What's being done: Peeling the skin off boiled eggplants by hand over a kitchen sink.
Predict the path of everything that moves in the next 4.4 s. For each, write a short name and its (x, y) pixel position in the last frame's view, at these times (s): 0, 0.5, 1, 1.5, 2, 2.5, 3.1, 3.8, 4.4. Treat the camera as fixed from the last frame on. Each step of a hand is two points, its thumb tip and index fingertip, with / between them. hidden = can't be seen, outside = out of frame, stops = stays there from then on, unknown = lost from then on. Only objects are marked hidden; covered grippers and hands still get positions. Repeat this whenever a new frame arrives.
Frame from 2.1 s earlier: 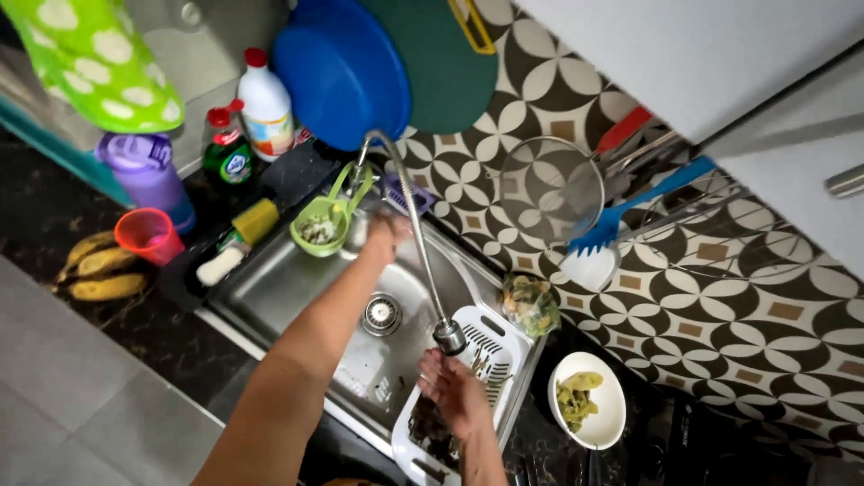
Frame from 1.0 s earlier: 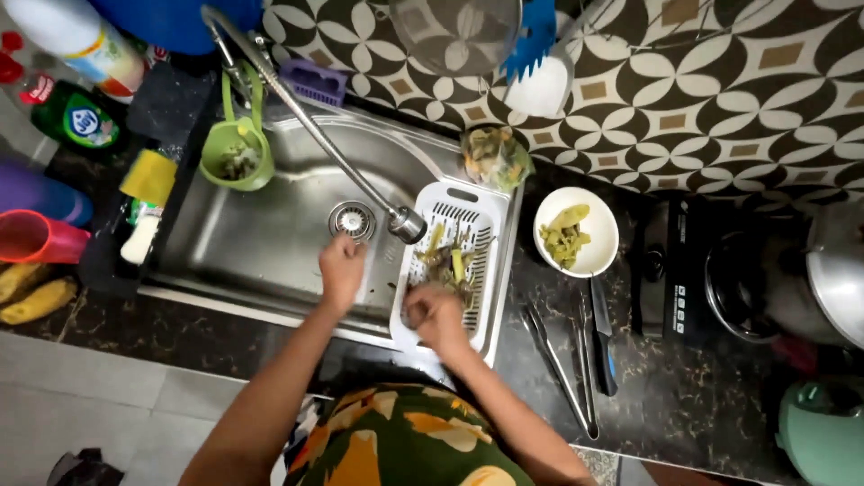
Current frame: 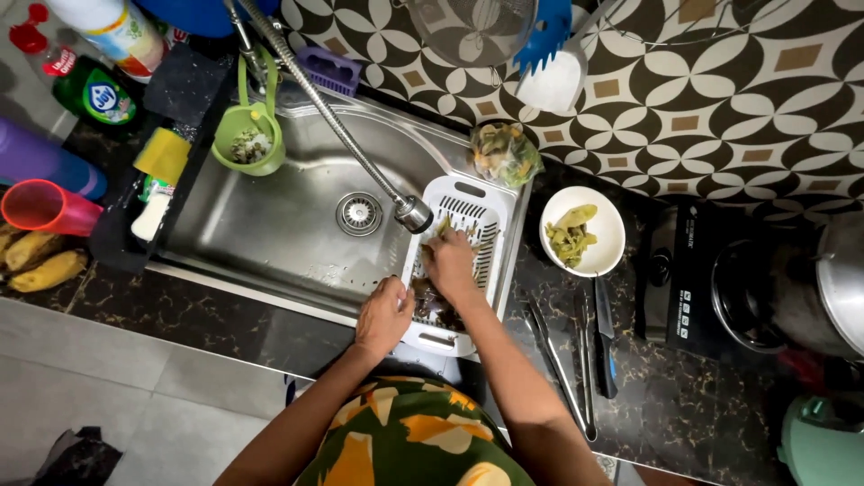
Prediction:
boiled eggplant: (440, 243) (451, 255) (465, 266) (458, 275) (455, 279) (461, 270) (459, 269) (454, 263) (454, 258)
left hand: (412, 292)/(400, 297) (422, 290)/(412, 289) (455, 277)/(458, 242) (451, 279)/(457, 257) (437, 260)/(445, 245) (453, 268)/(456, 254) (450, 270)/(456, 258) (436, 257)/(444, 241) (437, 250)/(451, 233)
right hand: (427, 257)/(430, 251) (461, 258)/(469, 241) (453, 271)/(464, 251) (451, 276)/(452, 274) (476, 281)/(473, 275) (456, 280)/(457, 276) (465, 278)/(466, 281) (465, 284)/(465, 287) (454, 280)/(461, 264)

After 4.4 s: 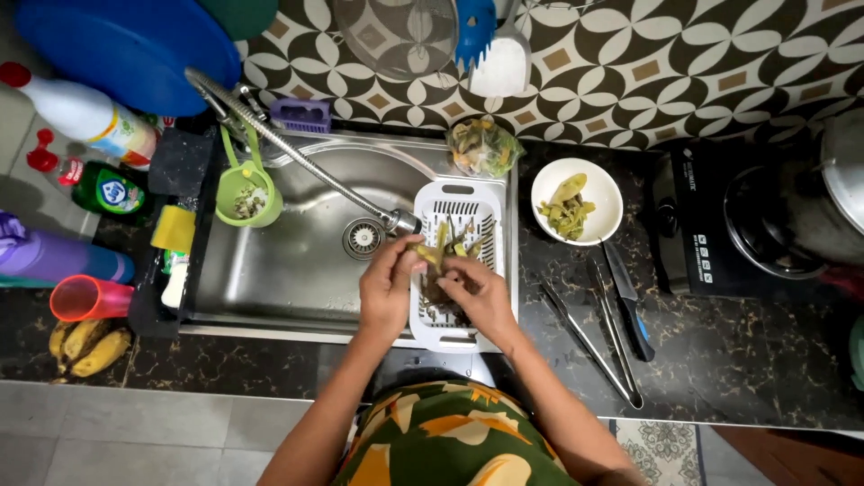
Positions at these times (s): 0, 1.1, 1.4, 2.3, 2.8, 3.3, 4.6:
boiled eggplant: (429, 258) (429, 255) (419, 247) (447, 276) (443, 274) (433, 255) (437, 259)
left hand: (407, 254)/(416, 236) (407, 253)/(415, 232) (393, 238)/(404, 217) (445, 275)/(444, 252) (435, 270)/(436, 249) (423, 254)/(417, 233) (415, 253)/(414, 228)
right hand: (438, 278)/(443, 262) (455, 289)/(453, 290) (473, 298)/(461, 286) (452, 279)/(453, 282) (465, 273)/(462, 276) (467, 275)/(459, 272) (467, 285)/(466, 287)

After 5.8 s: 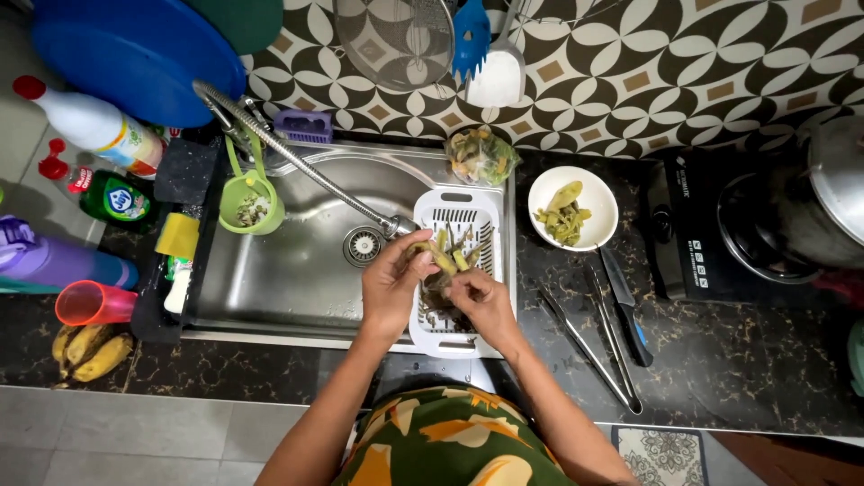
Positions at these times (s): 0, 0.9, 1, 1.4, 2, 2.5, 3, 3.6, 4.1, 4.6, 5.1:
boiled eggplant: (440, 259) (443, 266) (443, 272) (443, 288) (441, 288) (442, 286) (429, 269) (440, 279) (440, 284) (437, 272) (426, 264)
left hand: (428, 251)/(427, 230) (440, 267)/(438, 247) (445, 271)/(443, 251) (446, 281)/(452, 268) (444, 282)/(449, 270) (441, 281)/(447, 266) (414, 261)/(420, 247) (432, 268)/(438, 253) (440, 272)/(432, 255) (425, 264)/(417, 240) (418, 250)/(396, 203)
right hand: (443, 290)/(448, 287) (450, 284)/(454, 269) (445, 288)/(448, 272) (446, 292)/(445, 289) (449, 290)/(448, 287) (452, 287)/(453, 292) (461, 288)/(455, 284) (451, 286)/(450, 285) (454, 289)/(451, 288) (467, 288)/(465, 286) (476, 307)/(475, 302)

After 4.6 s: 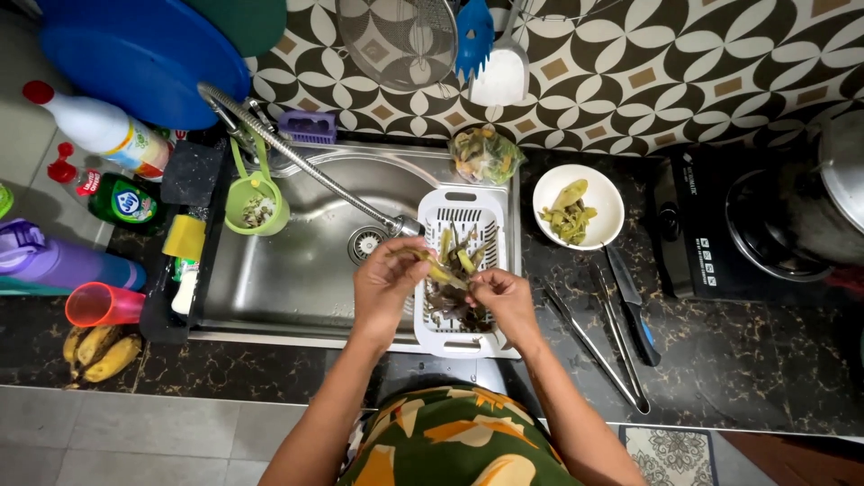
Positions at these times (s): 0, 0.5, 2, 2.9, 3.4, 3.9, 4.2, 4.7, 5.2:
boiled eggplant: (441, 273) (430, 265) (450, 294) (419, 264) (451, 285) (454, 287) (443, 279) (442, 266) (445, 269)
left hand: (429, 265)/(421, 241) (422, 250)/(399, 203) (453, 283)/(436, 243) (412, 251)/(392, 201) (449, 273)/(433, 229) (453, 275)/(437, 231) (438, 263)/(425, 220) (433, 244)/(415, 197) (436, 249)/(415, 206)
right hand: (472, 288)/(470, 286) (481, 307)/(480, 302) (458, 285)/(457, 292) (481, 302)/(480, 300) (454, 283)/(457, 272) (462, 278)/(460, 284) (470, 281)/(468, 282) (470, 295)/(467, 282) (447, 294)/(451, 274)

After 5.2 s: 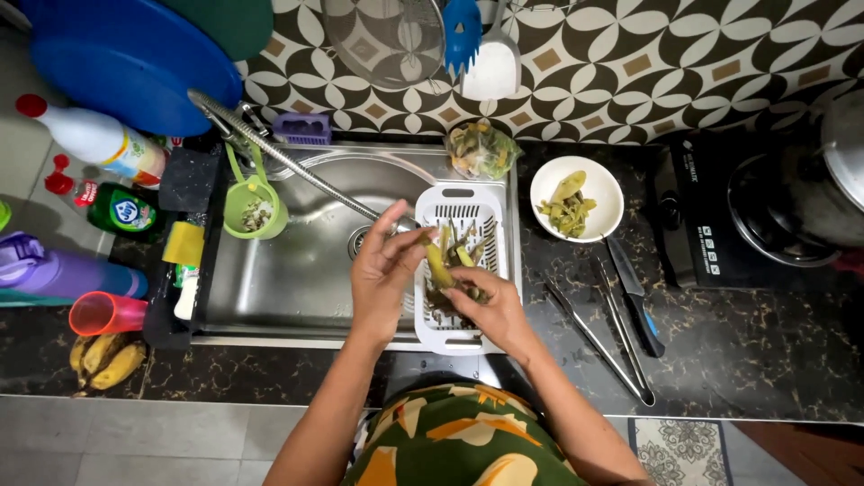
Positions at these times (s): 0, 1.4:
boiled eggplant: (437, 267) (410, 266)
left hand: (425, 247)/(404, 204) (432, 265)/(431, 251)
right hand: (442, 291)/(445, 271) (459, 286)/(455, 285)

